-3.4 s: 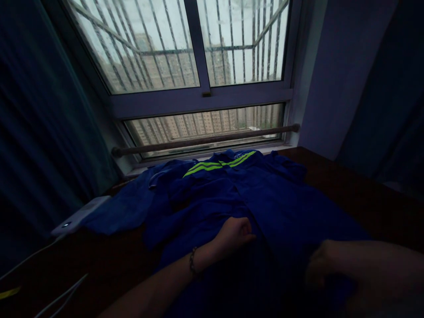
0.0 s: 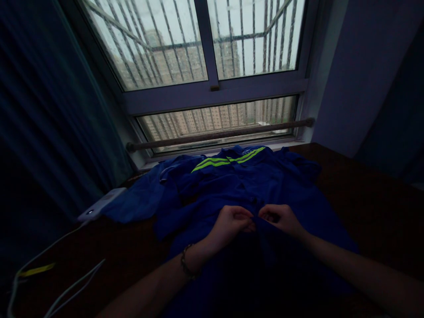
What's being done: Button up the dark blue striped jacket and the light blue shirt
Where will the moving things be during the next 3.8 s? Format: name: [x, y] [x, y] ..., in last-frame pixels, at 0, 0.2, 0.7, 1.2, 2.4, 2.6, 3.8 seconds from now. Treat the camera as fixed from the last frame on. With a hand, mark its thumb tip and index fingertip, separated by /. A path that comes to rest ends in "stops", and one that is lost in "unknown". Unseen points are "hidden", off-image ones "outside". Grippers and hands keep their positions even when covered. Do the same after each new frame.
left hand: [255, 222]/[254, 219] [255, 223]/[254, 220] [257, 220]/[251, 219] [252, 224]/[245, 213] [253, 233]/[249, 211] [252, 234]/[251, 211] [267, 257]/[272, 246]
right hand: [260, 220]/[259, 221] [260, 222]/[260, 223] [258, 226]/[259, 225] [255, 229]/[256, 220] [254, 223]/[261, 229] [255, 219]/[261, 229] [272, 194]/[269, 199]

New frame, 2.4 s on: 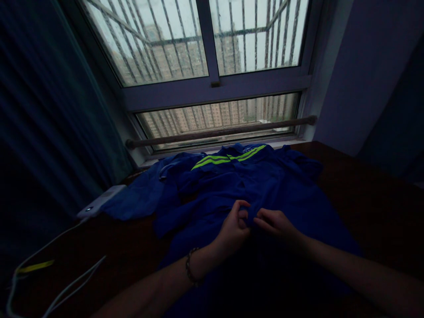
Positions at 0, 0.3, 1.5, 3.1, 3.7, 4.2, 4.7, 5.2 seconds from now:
left hand: [253, 231]/[249, 209] [252, 232]/[251, 209] [267, 257]/[273, 245] [264, 259]/[266, 255] [256, 221]/[250, 221] [268, 253]/[263, 248] [261, 223]/[253, 223] [261, 226]/[253, 223]
right hand: [254, 222]/[262, 228] [255, 218]/[261, 227] [273, 193]/[269, 198] [285, 181]/[278, 182] [261, 237]/[262, 241] [262, 211]/[270, 216] [261, 213]/[274, 225] [260, 214]/[258, 221]

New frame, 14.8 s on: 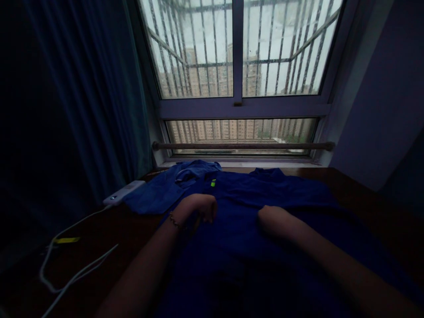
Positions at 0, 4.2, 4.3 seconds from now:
dark blue jacket with neon stripes: [265, 240] [254, 235] [254, 234]
left hand: [207, 223]/[211, 221] [215, 204]/[210, 196] [215, 204]/[210, 196]

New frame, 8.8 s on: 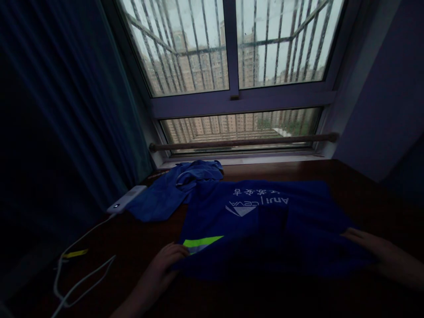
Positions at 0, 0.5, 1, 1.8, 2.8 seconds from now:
dark blue jacket with neon stripes: [268, 225] [267, 232] [263, 232] stops
left hand: [184, 264]/[192, 263] [255, 243]/[247, 233] [241, 248]/[247, 228] [244, 230]/[243, 233] [242, 235]/[241, 238]
right hand: [358, 263]/[339, 239] [280, 220]/[274, 211] [259, 216]/[256, 218] [256, 245]/[258, 237] [255, 243]/[260, 247]

